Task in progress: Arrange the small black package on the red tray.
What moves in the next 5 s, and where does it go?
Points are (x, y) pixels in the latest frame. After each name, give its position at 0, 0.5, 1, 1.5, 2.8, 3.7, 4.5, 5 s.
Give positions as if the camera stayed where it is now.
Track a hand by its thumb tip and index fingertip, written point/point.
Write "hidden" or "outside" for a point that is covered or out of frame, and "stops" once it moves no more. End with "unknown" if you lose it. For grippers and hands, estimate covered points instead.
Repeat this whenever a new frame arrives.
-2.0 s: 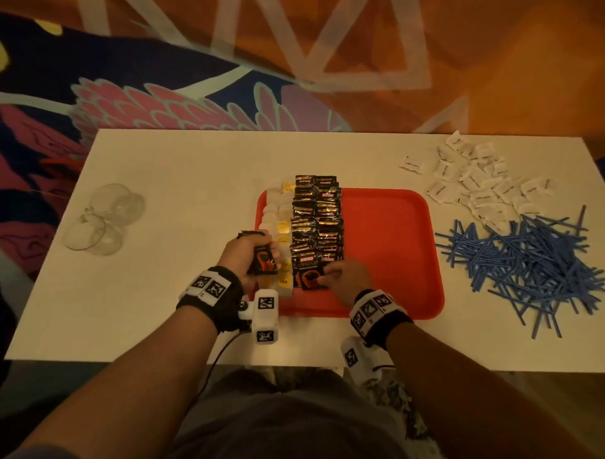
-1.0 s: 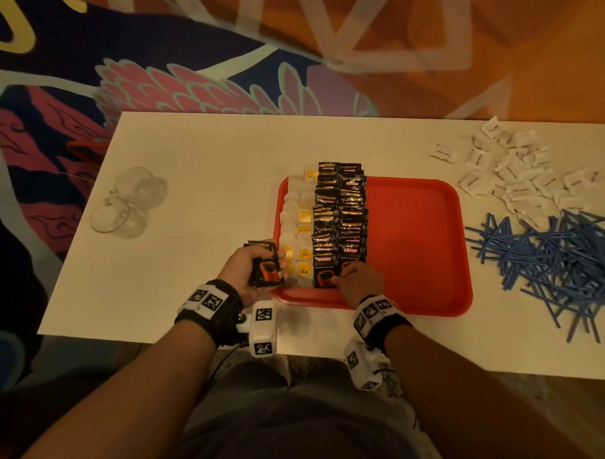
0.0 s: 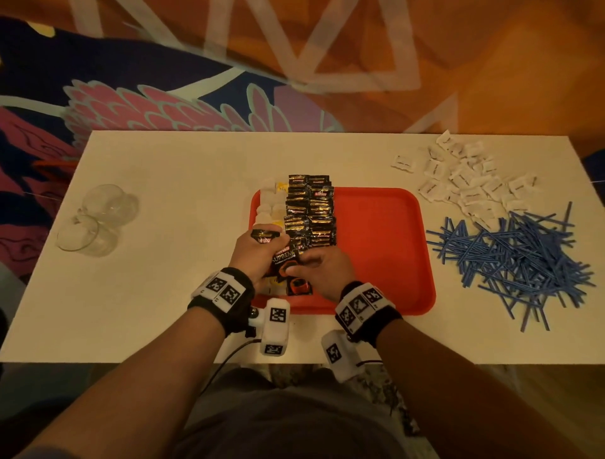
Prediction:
stack of small black packets: (266, 238) (272, 247) hidden hidden (261, 235) (258, 253) (243, 287) (263, 284)
small black coffee packet: (286, 259) (293, 274) (328, 275) (322, 275) hidden hidden hidden hidden
small black coffee packet: hidden hidden hidden hidden (284, 256) (287, 270) (297, 288) (299, 287)
left hand: (289, 238)/(284, 231) (291, 241)/(289, 237) (293, 284)/(301, 273) (290, 283)/(300, 266) (283, 234)/(279, 228) (276, 253)/(273, 246) (248, 274)/(243, 274) (261, 267)/(257, 266)
right hand: (287, 270)/(289, 265) (298, 279)/(300, 277) (332, 285)/(339, 284) (326, 283)/(335, 277) (290, 260)/(293, 250) (292, 275)/(294, 271) (305, 296)/(313, 293) (305, 281)/(314, 283)

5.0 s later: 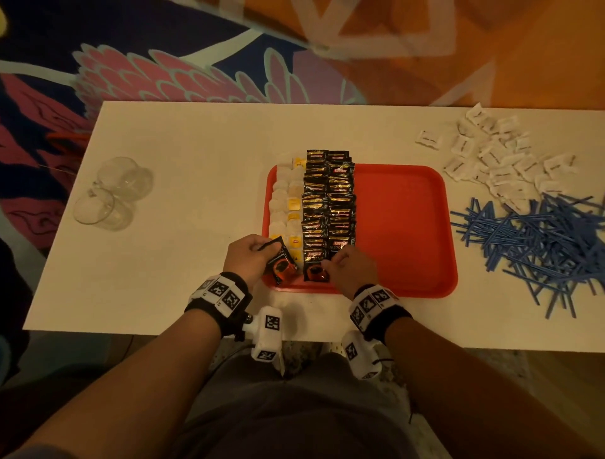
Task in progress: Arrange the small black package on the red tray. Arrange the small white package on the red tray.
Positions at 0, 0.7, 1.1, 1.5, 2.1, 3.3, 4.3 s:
stack of small black packets: (281, 262) (330, 263) (341, 269) (341, 269) (341, 268) (341, 268) hidden
bunch of small white packets: (499, 177) (499, 177) (499, 177) (499, 177) (499, 177) (499, 177) (494, 163)
left hand: (278, 245)/(274, 244) (305, 236)/(307, 238) (307, 271)/(316, 262) (300, 257)/(308, 250) (303, 237)/(306, 216) (340, 214)/(345, 214) (505, 189)/(494, 166)
right hand: (322, 260)/(332, 263) (337, 266)/(338, 267) (344, 270)/(351, 272) (350, 264)/(361, 263) (345, 251)/(342, 248) (405, 259)/(400, 256) (528, 261)/(525, 263)

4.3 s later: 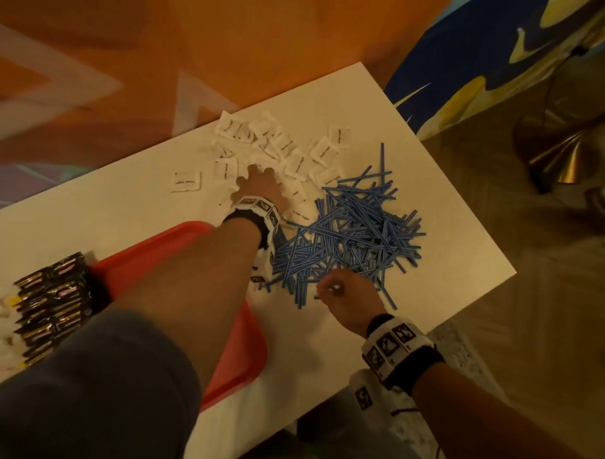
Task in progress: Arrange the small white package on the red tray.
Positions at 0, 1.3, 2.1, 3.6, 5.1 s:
bunch of small white packets: (262, 180) (30, 320) outside outside outside
small white sugar packet: hidden hidden hidden outside (113, 266)
left hand: (286, 203)/(269, 178) (56, 316)/(27, 265) outside outside outside
right hand: (320, 290)/(319, 294) (20, 295)/(32, 297) outside (8, 340)/(29, 323) (115, 264)/(129, 262)

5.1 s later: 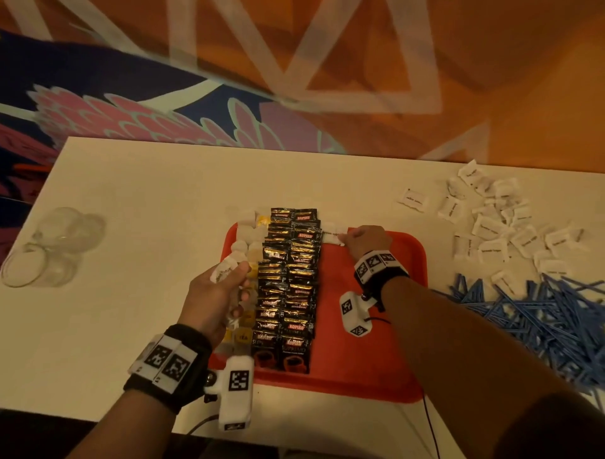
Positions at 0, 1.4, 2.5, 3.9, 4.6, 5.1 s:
bunch of small white packets: (228, 266) (346, 274) (326, 261) (255, 272) (315, 296) (340, 303)
small white sugar packet: hidden (391, 256) (372, 264) (358, 237) stops
left hand: (247, 263)/(248, 269) (385, 267)/(383, 275) (356, 246)/(354, 248) (276, 256)/(283, 263) (322, 262)/(327, 264) (358, 275)/(362, 274)
right hand: (338, 233)/(344, 237) (402, 248)/(397, 247) (386, 253)/(384, 248) (366, 239)/(370, 236) (346, 259)/(354, 259) (381, 262)/(384, 269)

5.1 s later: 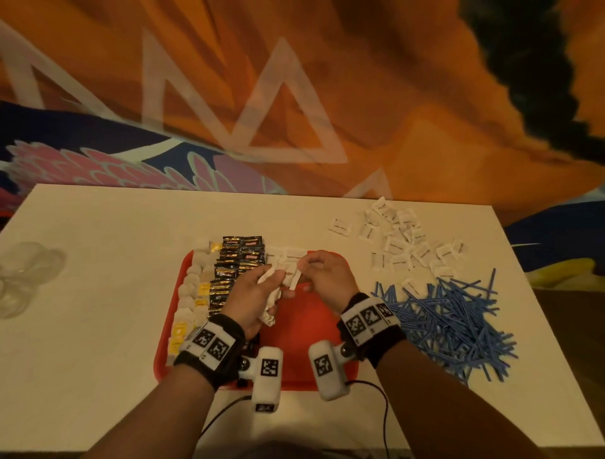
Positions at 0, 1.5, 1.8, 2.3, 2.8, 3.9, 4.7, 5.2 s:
bunch of small white packets: (270, 295) (225, 298) (185, 292) (200, 299) (215, 306) (274, 300) (264, 289) (257, 282)
small white sugar packet: (291, 275) (280, 268) (281, 264) (278, 262) (272, 257) stops
left hand: (283, 272)/(287, 273) (231, 269)/(236, 270) (196, 281)/(204, 279) (189, 285)/(196, 286) (211, 263)/(222, 282) (292, 268)/(289, 268) (285, 265)/(292, 254) (281, 273)/(275, 252)
right hand: (300, 262)/(300, 265) (289, 271)/(292, 269) (287, 266)/(290, 267) (280, 262)/(287, 267) (269, 266)/(269, 267) (305, 266)/(306, 262) (300, 271)/(306, 246) (294, 277)/(294, 271)

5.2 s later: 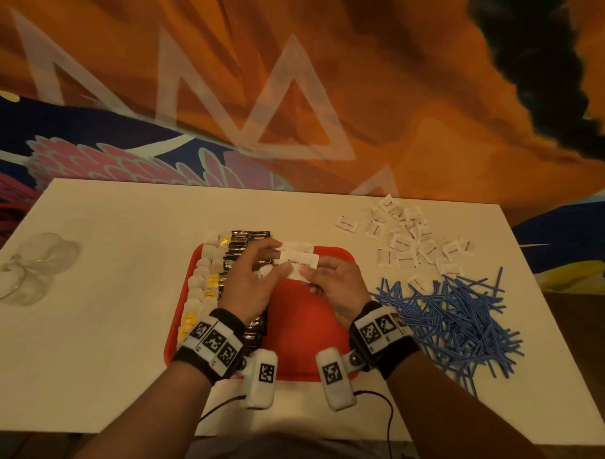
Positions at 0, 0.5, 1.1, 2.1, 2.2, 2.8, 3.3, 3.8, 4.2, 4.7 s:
bunch of small white packets: (266, 271) (262, 269) (236, 264) (242, 274) (249, 272) (273, 260) hidden hidden hidden hidden
left hand: (289, 263)/(283, 243) (283, 267)/(287, 250) (252, 262)/(256, 245) (226, 236)/(249, 247) (231, 231)/(256, 245) (284, 256)/(285, 263) (294, 256)/(283, 245) (296, 256)/(284, 256) (288, 259)/(291, 244) (282, 269)/(283, 243)
right hand: (301, 268)/(302, 262) (295, 268)/(297, 268) (306, 256)/(309, 255) (274, 259)/(276, 258) (262, 256)/(264, 258) (296, 247)/(296, 248) (302, 251)/(300, 252) (304, 259)/(300, 245) (301, 257)/(311, 239) (295, 264)/(302, 262)

